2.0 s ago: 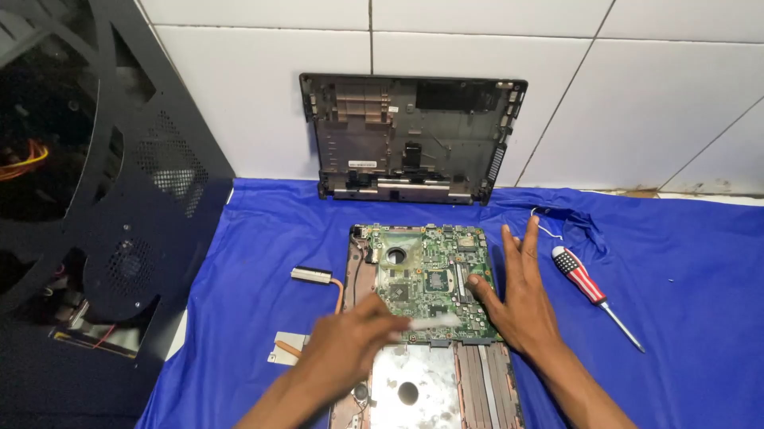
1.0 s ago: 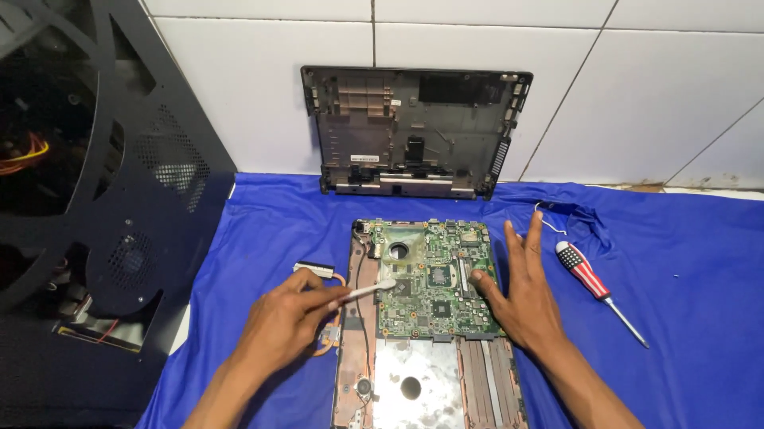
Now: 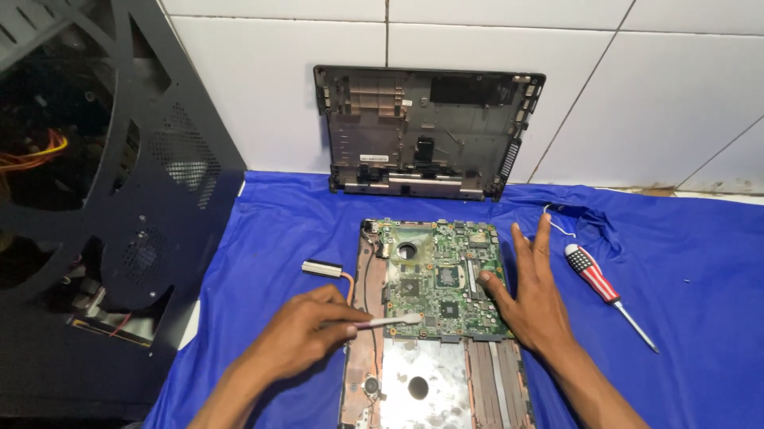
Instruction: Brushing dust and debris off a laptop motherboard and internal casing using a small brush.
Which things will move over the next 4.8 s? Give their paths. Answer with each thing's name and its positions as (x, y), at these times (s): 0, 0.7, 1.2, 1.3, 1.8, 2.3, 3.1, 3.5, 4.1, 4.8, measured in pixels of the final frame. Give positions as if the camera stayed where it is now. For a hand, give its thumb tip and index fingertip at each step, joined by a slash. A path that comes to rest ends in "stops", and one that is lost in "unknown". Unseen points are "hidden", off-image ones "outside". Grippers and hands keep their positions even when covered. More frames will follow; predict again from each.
white and pink toothbrush: (374, 323) (371, 334) (361, 320) (367, 321) (385, 330) (363, 303) (386, 305) (404, 294) (427, 267) (427, 276)
left hand: (355, 329)/(371, 318) (357, 337)/(371, 329) (338, 321)/(351, 316) (351, 327)/(361, 318) (371, 336)/(381, 329) (343, 309)/(357, 298) (374, 319)/(385, 304) (391, 307)/(397, 294) (412, 280)/(415, 276) (407, 289)/(419, 286)
right hand: (484, 275)/(515, 222) (484, 275)/(513, 224) (485, 274)/(514, 225) (484, 275)/(512, 225) (483, 276)/(511, 227) (484, 275)/(511, 227) (483, 276)/(510, 228) (484, 276)/(511, 229) (486, 276)/(511, 234) (508, 275)/(516, 237)

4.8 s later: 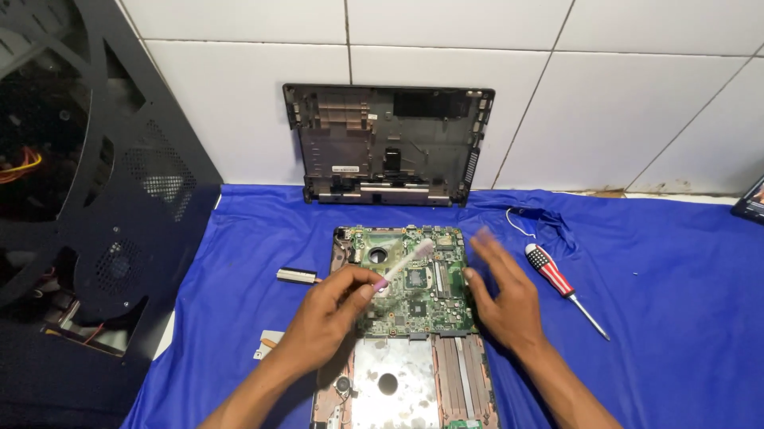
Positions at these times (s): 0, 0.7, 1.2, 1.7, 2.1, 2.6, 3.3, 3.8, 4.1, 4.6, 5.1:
white and pink toothbrush: (389, 276) (483, 288) (486, 302) (487, 307) (492, 292) (481, 292) (482, 286) (479, 263) (477, 265) (484, 264) (477, 266)
left hand: (370, 289)/(383, 287) (361, 320)/(370, 299) (355, 322)/(367, 298) (354, 322)/(367, 296) (355, 321)/(367, 296) (354, 321)/(366, 297) (354, 318)/(356, 282) stops
right hand: (466, 274)/(471, 238) (500, 278)/(499, 274) (503, 286)/(505, 292) (501, 283)/(506, 291) (505, 264)/(516, 277) (494, 266)/(504, 282) (495, 264)/(513, 282) (502, 247)/(521, 268) (498, 255)/(516, 273) (508, 255)/(529, 272) (493, 268)/(499, 248)

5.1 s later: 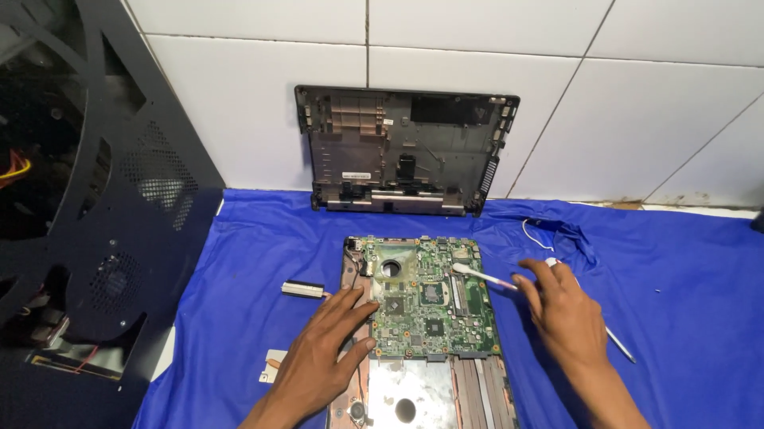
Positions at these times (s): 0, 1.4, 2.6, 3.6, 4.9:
white and pink toothbrush: (499, 281) (490, 278) (501, 261) (466, 252) (498, 276)
left hand: (372, 341)/(377, 303) (374, 340)/(378, 303) (374, 341)/(379, 305) (370, 343)/(376, 308) (340, 345)/(315, 359)
right hand: (517, 284)/(523, 263) (498, 313)/(493, 273) (520, 285)/(506, 259) (492, 267)/(471, 250) (497, 291)/(494, 289)

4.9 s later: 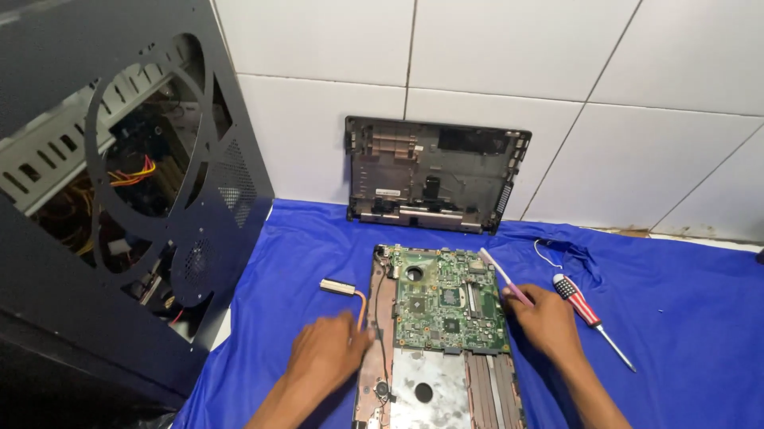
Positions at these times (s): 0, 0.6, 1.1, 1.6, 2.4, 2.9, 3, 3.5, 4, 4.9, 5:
white and pink toothbrush: (510, 284) (523, 295) (530, 378) (534, 381) (538, 386) (543, 360) (541, 358) (564, 336) (553, 341) (570, 355) (557, 360)
partly disassembled red laptop: (438, 350) (442, 339) (451, 334) (451, 329) (450, 328) (450, 328) (450, 328) (436, 338) (432, 335) (432, 324) (433, 306)
copper heat pipe heatsink: (361, 313) (361, 313) (361, 313) (361, 313) (341, 328) (300, 307) (280, 300) stops
left hand: (370, 329)/(348, 341) (364, 341)/(358, 324) (385, 258)/(408, 254) (384, 254)/(409, 241) (335, 298)/(349, 279) (283, 282)/(309, 267) (310, 285)/(323, 272) (355, 376)/(333, 315) (339, 397)/(344, 336) (350, 287)/(342, 267) (353, 251)/(345, 239)
right hand: (508, 296)/(506, 296) (511, 317)/(513, 323) (499, 398)/(483, 408) unknown

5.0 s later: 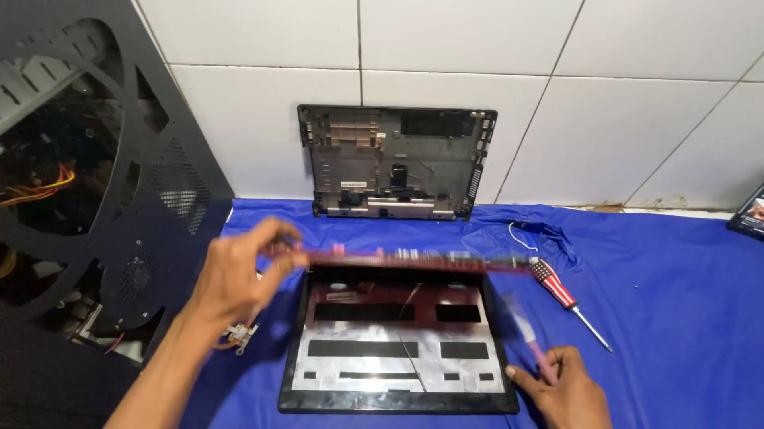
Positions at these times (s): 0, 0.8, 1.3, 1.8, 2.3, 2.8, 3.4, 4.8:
white and pink toothbrush: (534, 346) (514, 338) (418, 311) (377, 306) (359, 348) (404, 358) (493, 313) (441, 358)
partly disassembled red laptop: (400, 304) (400, 267) stops
left hand: (304, 255)/(298, 242) (319, 227)/(312, 218) (307, 298)/(298, 254) (304, 311)/(298, 261) (305, 311)/(298, 261) (304, 310)/(299, 262) (304, 309)/(300, 261) (355, 299)/(349, 300)
right hand: (511, 369)/(545, 375) (515, 371)/(536, 366) (432, 319)/(420, 306) (386, 313)/(366, 301) (384, 342)/(365, 334) (424, 350)/(406, 350) (499, 293)/(518, 308) (437, 355)/(436, 319)

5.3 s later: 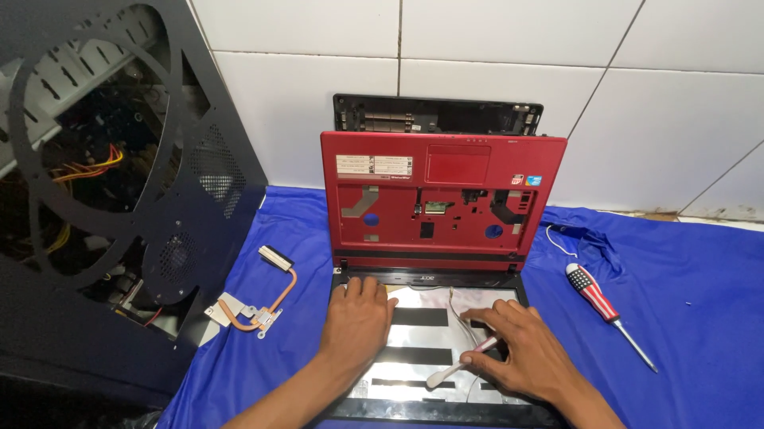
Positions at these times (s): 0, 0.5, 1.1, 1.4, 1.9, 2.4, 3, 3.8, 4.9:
white and pink toothbrush: (466, 361) (460, 366) (436, 359) (419, 352) (419, 352) (419, 352) (419, 352) (534, 321) (557, 396)
left hand: (396, 302)/(377, 298) (410, 327)/(394, 295) (401, 307)/(386, 277) (393, 307)/(392, 276) (393, 310)/(393, 276) (387, 302)/(394, 281) (374, 280)/(385, 277) (398, 306)/(405, 278) (356, 316)/(337, 272)
right hand: (461, 357)/(464, 318) (455, 365)/(456, 316) (438, 365)/(443, 317) (427, 328)/(433, 297) (419, 315)/(425, 286) (424, 312)/(428, 293) (429, 315)/(432, 288) (542, 319)/(551, 320) (563, 404)/(570, 402)

